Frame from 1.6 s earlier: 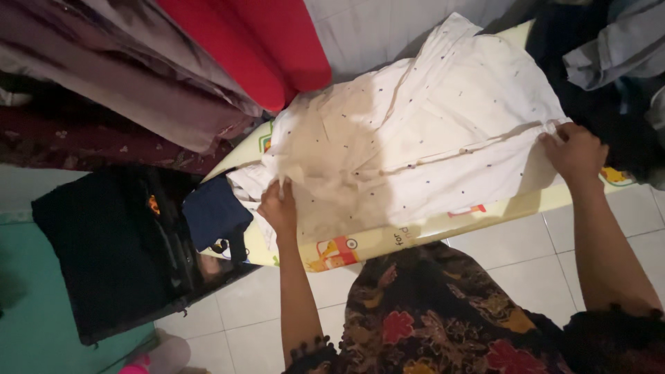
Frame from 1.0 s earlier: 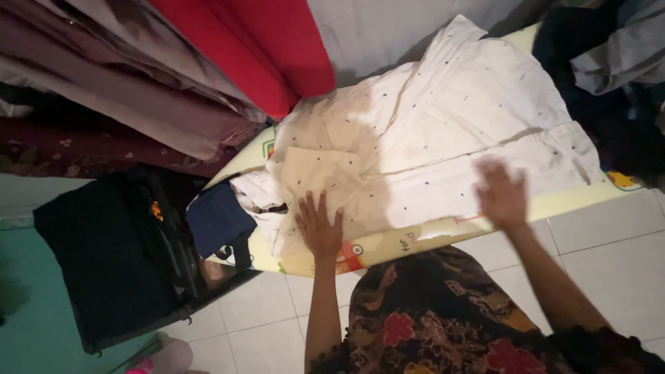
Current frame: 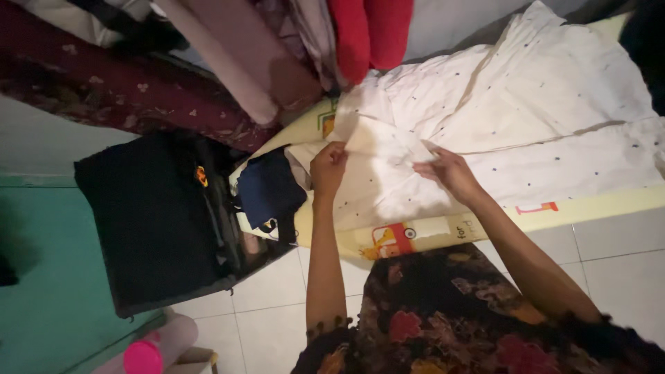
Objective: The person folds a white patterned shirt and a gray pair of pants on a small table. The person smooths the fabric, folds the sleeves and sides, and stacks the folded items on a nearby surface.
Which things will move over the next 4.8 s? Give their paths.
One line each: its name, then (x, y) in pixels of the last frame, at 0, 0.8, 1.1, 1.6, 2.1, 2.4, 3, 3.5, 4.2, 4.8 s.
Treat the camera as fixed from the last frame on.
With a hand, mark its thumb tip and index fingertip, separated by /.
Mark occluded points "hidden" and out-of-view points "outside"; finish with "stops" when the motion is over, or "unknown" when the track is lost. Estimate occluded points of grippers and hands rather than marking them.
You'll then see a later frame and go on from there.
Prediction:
white patterned shirt: (488, 130) (464, 135) (464, 134) (464, 126) (465, 122) (468, 120) (454, 127) (455, 129) (460, 133) (460, 137)
left hand: (345, 157)/(343, 149) (317, 194)/(314, 196) (308, 195)/(302, 189) (324, 190)/(318, 179) (308, 182)/(317, 181) (308, 191)/(317, 184) (317, 196)/(299, 185) (311, 194)/(292, 178) (300, 189)/(298, 187) (300, 191)/(287, 188)
right hand: (441, 157)/(431, 151) (356, 199)/(349, 165) (379, 203)/(368, 199) (316, 170)/(310, 148) (345, 117)/(345, 115) (362, 102)/(367, 109) (343, 193)/(324, 170) (334, 177)/(327, 172) (345, 184)/(334, 164) (358, 219)/(346, 197)

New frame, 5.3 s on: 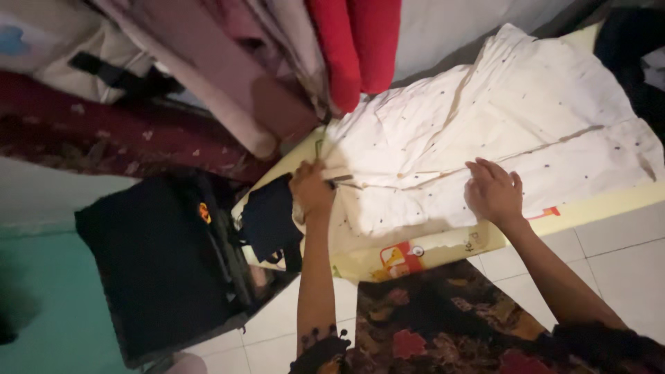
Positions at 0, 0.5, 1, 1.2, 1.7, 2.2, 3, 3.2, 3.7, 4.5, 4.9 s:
white patterned shirt: (478, 145) (464, 148) (477, 136) (478, 140) (480, 140) (485, 142) (482, 150) (485, 162) (481, 145) (466, 140) (463, 140)
left hand: (321, 177)/(323, 165) (363, 165)/(360, 143) (425, 166)/(397, 132) (405, 165)/(387, 140) (398, 159)/(377, 137) (429, 168)/(429, 162) (426, 175)/(424, 168) (435, 186)/(434, 178) (389, 109)/(376, 93) (333, 130)/(337, 126) (357, 148)/(357, 138)
right hand: (471, 185)/(472, 166) (486, 88)/(473, 93) (587, 97)/(597, 95) (614, 117)/(640, 108) (618, 120)/(626, 106) (644, 106)/(653, 106) (615, 131)/(634, 130) (633, 143)/(654, 142) (562, 38)/(573, 38) (492, 35)/(497, 23) (411, 81)/(403, 74)

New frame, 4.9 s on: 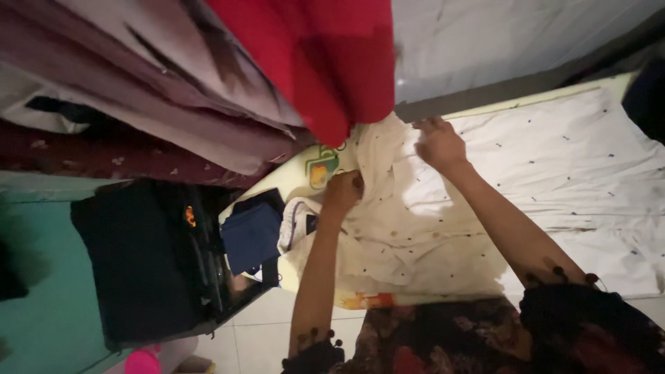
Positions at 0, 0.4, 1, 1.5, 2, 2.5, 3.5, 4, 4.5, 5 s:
white patterned shirt: (468, 208) (469, 209) (462, 217) (460, 210) (462, 201) (472, 208) (468, 239) (468, 261) (475, 266) (463, 263)
left hand: (357, 189)/(359, 178) (339, 168)/(334, 169) (298, 162)/(295, 164) (300, 220)/(302, 207) (302, 215)/(288, 197) (345, 165)/(327, 152) (325, 224)/(318, 210) (323, 255)/(330, 246) (347, 224)/(349, 210) (350, 227)/(353, 215)
right hand: (422, 136)/(416, 125) (424, 142)/(423, 133) (457, 128)/(459, 118) (334, 180)/(319, 174) (339, 162)/(329, 141) (522, 118)/(526, 94) (583, 223)/(582, 212) (606, 252)/(621, 246) (507, 239)/(514, 220) (573, 213)/(597, 191)

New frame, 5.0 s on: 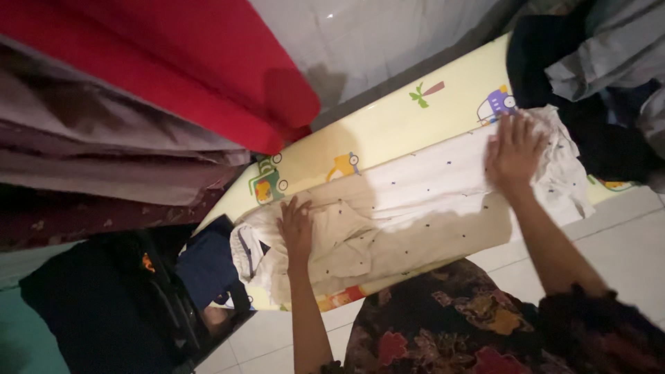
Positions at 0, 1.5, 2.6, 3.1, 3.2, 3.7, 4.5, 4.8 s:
white patterned shirt: (416, 213) (411, 236) (414, 236) (408, 233) (407, 241) (405, 234) (410, 223) (413, 225)
left hand: (309, 213)/(308, 201) (358, 284)/(358, 275) (331, 295)/(329, 283) (310, 250)/(307, 245) (307, 254)/(297, 247) (362, 242)/(351, 220) (526, 198)/(520, 178) (490, 181)/(499, 173)
right hand: (492, 138)/(507, 113) (387, 284)/(380, 266) (383, 272)/(378, 259) (363, 246)/(366, 240) (362, 249)/(367, 237) (386, 243)/(387, 218) (541, 190)/(565, 178) (542, 197)/(555, 181)

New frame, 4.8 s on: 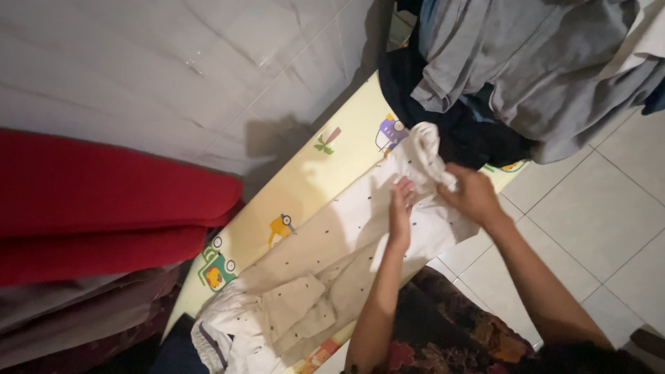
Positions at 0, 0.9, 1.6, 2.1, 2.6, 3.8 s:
white patterned shirt: (348, 255) (315, 281) (309, 279) (333, 250) (330, 227) (314, 260)
left hand: (395, 189)/(405, 177) (337, 225)/(323, 217) (336, 255)/(317, 241) (387, 221)/(364, 200) (317, 226)/(331, 220) (320, 270)/(300, 255)
right hand: (435, 187)/(442, 169) (354, 228)/(350, 200) (353, 222)/(347, 199) (402, 188)/(416, 171) (331, 269)/(318, 242) (342, 244)/(330, 223)

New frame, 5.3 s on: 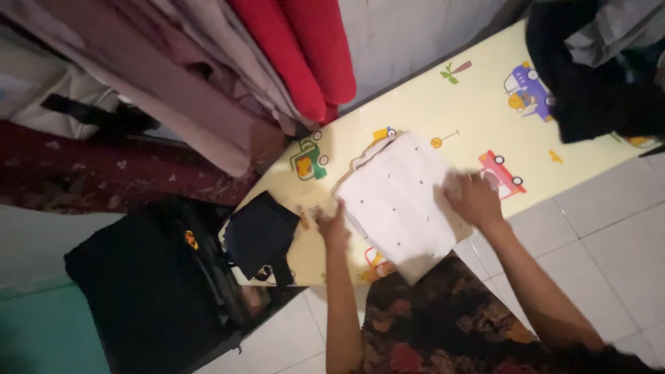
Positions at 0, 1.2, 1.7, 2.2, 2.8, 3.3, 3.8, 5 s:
white patterned shirt: (403, 203) (281, 317) outside (101, 362) outside outside outside hidden
gray pants with white pockets: (618, 31) (618, 31) (618, 31) (618, 31) (618, 31) (618, 31) (618, 31) (648, 61)
left hand: (342, 203)/(322, 211) (218, 319)/(230, 301) outside outside (109, 350)/(85, 339) (141, 360)/(124, 343) (354, 309)/(346, 276) (570, 104)/(562, 100)
right hand: (445, 193)/(458, 175) (328, 276)/(324, 256) (147, 320)/(153, 298) (165, 340)/(179, 320) (106, 359)/(94, 336) (158, 348)/(155, 322) (346, 297)/(349, 274) (656, 172)/(649, 159)

